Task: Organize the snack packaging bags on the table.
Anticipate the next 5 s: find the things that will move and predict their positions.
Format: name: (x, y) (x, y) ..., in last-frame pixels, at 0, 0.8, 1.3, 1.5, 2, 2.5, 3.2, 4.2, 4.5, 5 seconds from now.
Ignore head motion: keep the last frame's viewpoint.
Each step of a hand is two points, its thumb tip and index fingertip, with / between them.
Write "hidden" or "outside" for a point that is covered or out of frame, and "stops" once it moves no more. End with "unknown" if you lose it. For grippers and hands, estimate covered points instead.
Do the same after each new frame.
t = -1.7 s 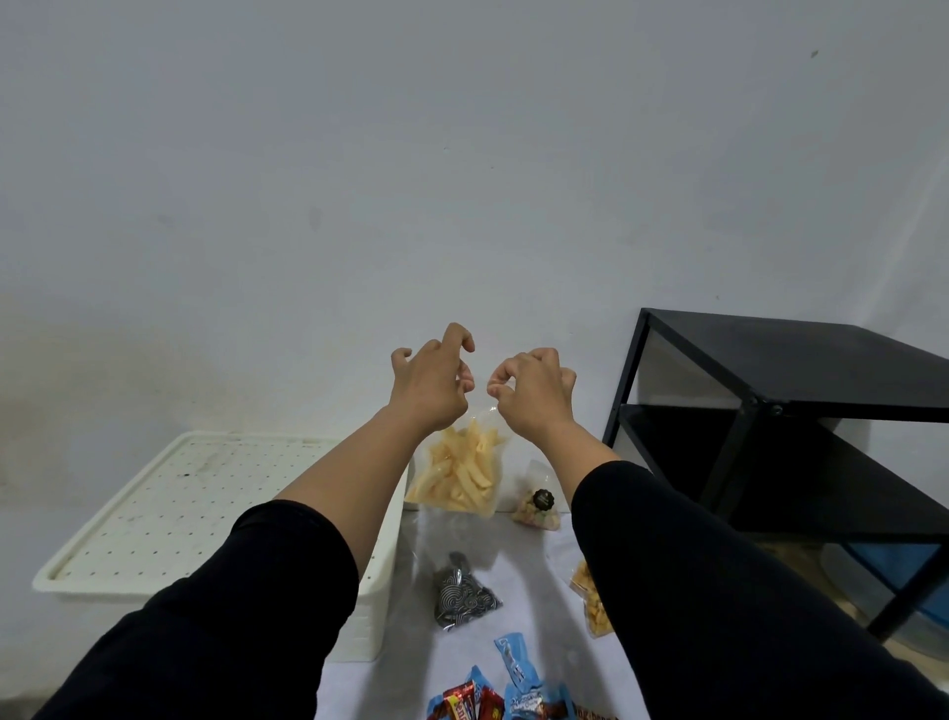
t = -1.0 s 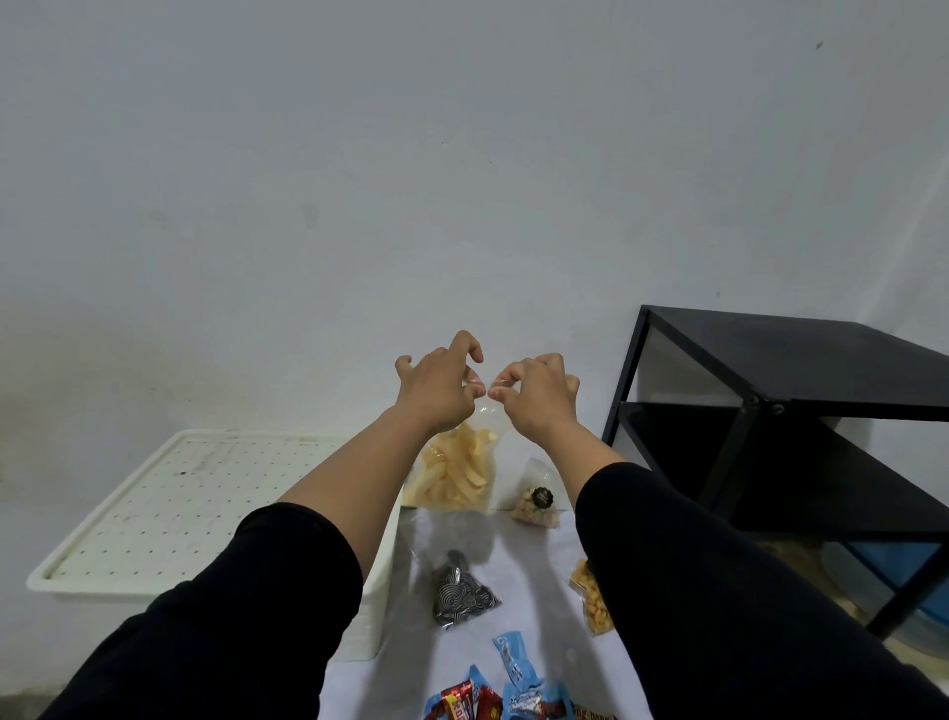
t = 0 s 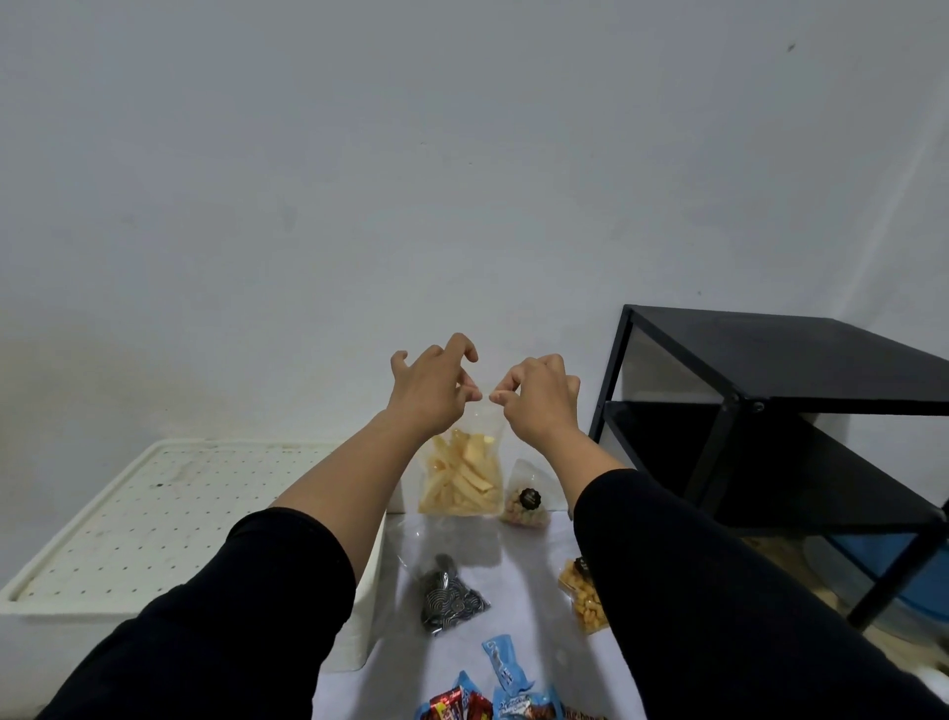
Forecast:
clear bag of yellow snack sticks: (461, 463) (462, 467) (473, 457) (474, 452) (469, 442) (466, 459) (452, 448) (487, 507) (492, 506) (491, 491)
left hand: (462, 383)/(469, 358) (463, 388)/(471, 363) (474, 370)/(414, 387) (471, 380)/(431, 386) (468, 381)/(440, 371) (476, 384)/(435, 376) (455, 375)/(411, 369) (475, 479)/(483, 419) (489, 487)/(485, 429) (486, 474)/(481, 424)
right hand: (502, 389)/(498, 397) (504, 392)/(492, 402) (504, 387)/(495, 395) (484, 391)/(491, 402) (502, 385)/(493, 401) (486, 389)/(494, 404) (498, 407)/(473, 409) (521, 463)/(499, 458) (508, 481)/(499, 465) (506, 469)/(498, 447)

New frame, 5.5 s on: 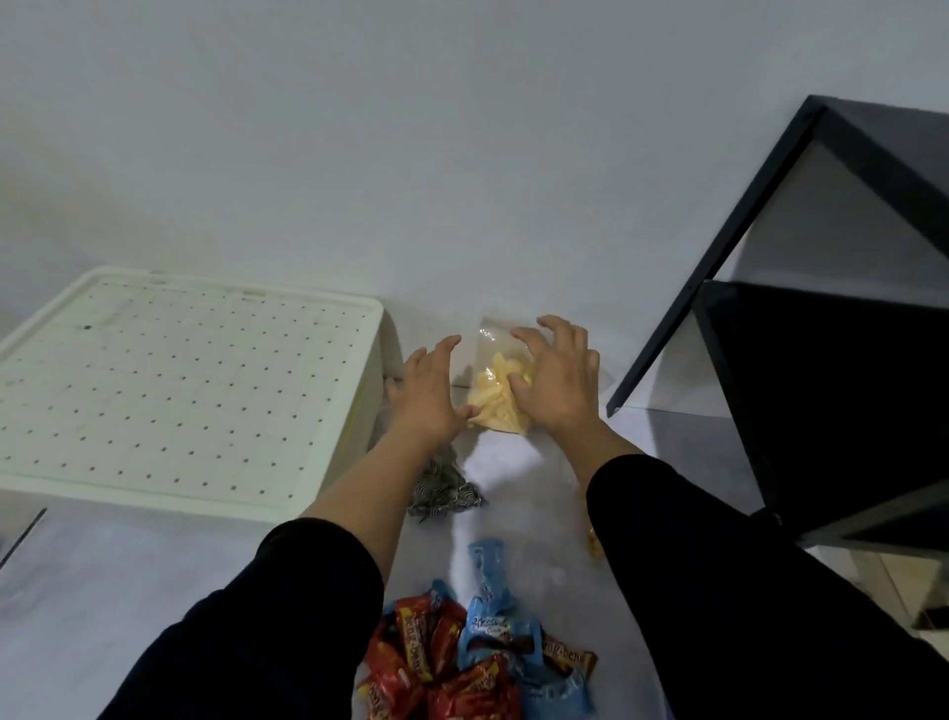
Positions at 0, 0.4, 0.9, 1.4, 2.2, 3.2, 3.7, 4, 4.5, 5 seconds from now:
clear bag of dark swirl crackers: (442, 488) (446, 471) (442, 473) (443, 460) (480, 497) (407, 417) (395, 425) (437, 441) (406, 434) (405, 450)
left hand: (477, 404)/(455, 335) (452, 483)/(421, 411) (457, 505)/(412, 423) (452, 484)/(426, 412) (422, 362)/(413, 341) (434, 251)/(381, 189) (425, 262)/(383, 194) (431, 262)/(397, 196) (411, 272)/(403, 219) (414, 274)/(400, 209)
right hand: (514, 375)/(515, 332) (459, 479)/(450, 437) (466, 479)/(437, 438) (471, 466)/(449, 407) (559, 401)/(550, 311) (473, 246)/(461, 263) (471, 270)/(456, 285) (494, 274)/(479, 289) (469, 289)/(462, 308) (486, 283)/(476, 294)

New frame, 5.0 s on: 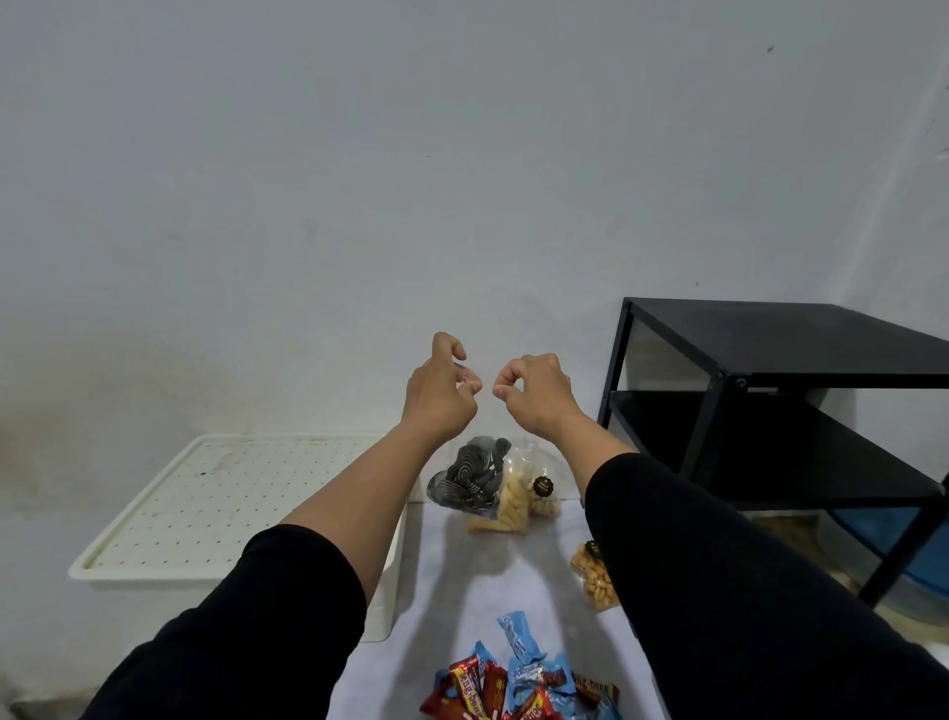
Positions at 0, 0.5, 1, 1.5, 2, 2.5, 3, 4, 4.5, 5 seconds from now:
clear bag of dark swirl crackers: (470, 469) (477, 462) (481, 457) (480, 466) (481, 479) (485, 472) (491, 472) (499, 454) (472, 468) (486, 469)
left hand: (468, 382)/(462, 356) (471, 380)/(467, 350) (469, 383)/(471, 349) (450, 392)/(472, 351) (459, 397)/(480, 353) (469, 402)/(492, 362) (478, 397)/(497, 363) (470, 377)/(469, 352) (475, 380)/(464, 359) (502, 384)/(459, 370)
right hand: (498, 384)/(494, 390) (503, 381)/(496, 387) (506, 385)/(504, 392) (503, 383)/(499, 389) (504, 394)/(505, 400) (505, 399)/(506, 404) (504, 395)/(507, 400) (509, 378)/(510, 363) (521, 385)/(503, 397) (503, 394)/(512, 403)

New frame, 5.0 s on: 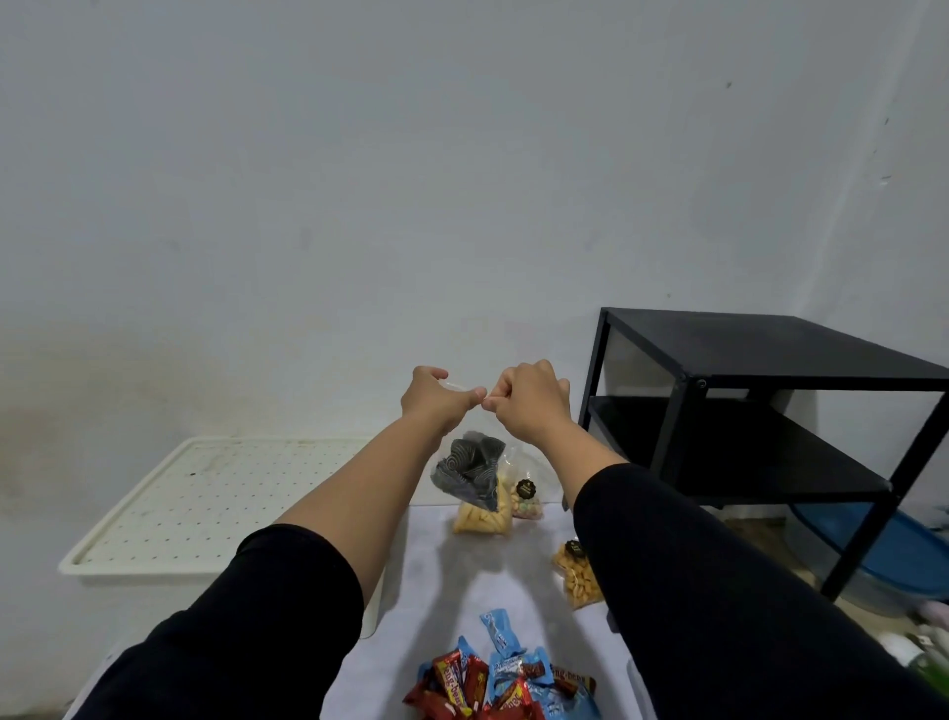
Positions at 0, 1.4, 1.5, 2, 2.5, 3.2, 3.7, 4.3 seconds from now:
clear bag of dark swirl crackers: (469, 463) (448, 456) (449, 462) (457, 502) (446, 504) (439, 507) stops
left hand: (484, 384)/(444, 372) (426, 397)/(402, 344) (432, 415)/(418, 350) (441, 466)/(437, 411) (439, 471)/(433, 429) (444, 476)/(430, 430) (503, 541)/(489, 460) (558, 577)/(538, 495)
right hand: (485, 393)/(494, 402) (479, 399)/(461, 393) (478, 407)/(461, 402) (482, 450)/(465, 448) (468, 460)/(457, 459) (468, 460)/(460, 436) (521, 535)/(540, 480) (563, 544)/(584, 505)

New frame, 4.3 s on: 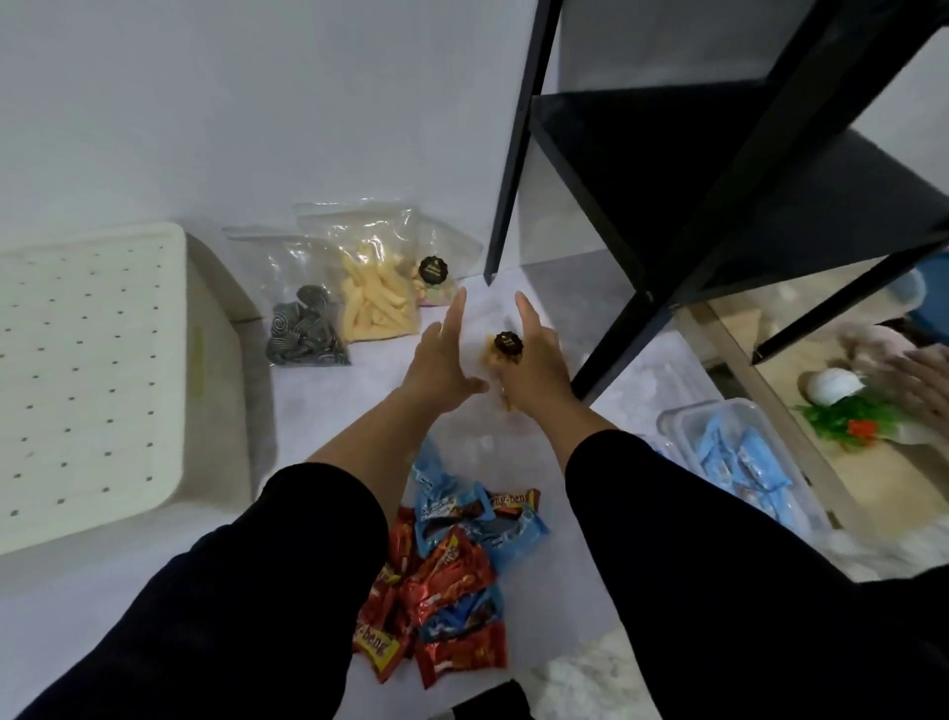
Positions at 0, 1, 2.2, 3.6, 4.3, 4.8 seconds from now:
bag of orange snacks with black sticker: (506, 362) (458, 342) outside outside outside outside
left hand: (492, 392)/(454, 285) (410, 304)/(427, 296) (3, 62)/outside (2, 27)/outside (21, 41)/outside (23, 60)/outside
right hand: (497, 350)/(524, 290) (454, 312)/(461, 275) (131, 53)/(97, 68) (143, 22)/(127, 41) (87, 25)/(97, 49) (114, 36)/(111, 58)

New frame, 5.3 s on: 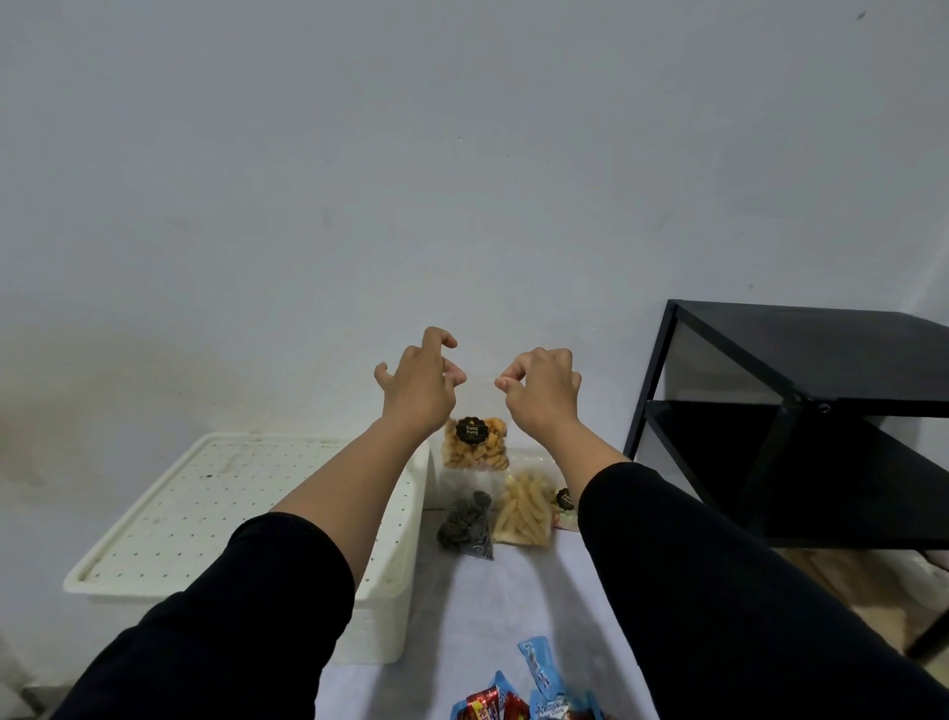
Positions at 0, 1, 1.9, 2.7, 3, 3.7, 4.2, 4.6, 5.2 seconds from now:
bag of orange snacks with black sticker: (474, 436) (480, 449) (480, 424) (479, 436) (477, 423) (490, 448) (513, 472) (530, 512) (522, 536)
left hand: (445, 374)/(453, 345) (490, 377)/(444, 366) (484, 369)/(448, 367) (483, 373)/(458, 354) (471, 364)/(443, 353) (490, 413)/(482, 354) (507, 455)/(506, 393) (520, 503)/(521, 440) (516, 523)/(503, 475)
right hand: (504, 375)/(500, 383) (506, 386)/(506, 392) (488, 378)/(495, 387) (499, 370)/(495, 385) (493, 381)/(487, 377) (525, 405)/(498, 399) (548, 441)/(524, 433) (556, 490)/(537, 472) (552, 496)/(533, 483)

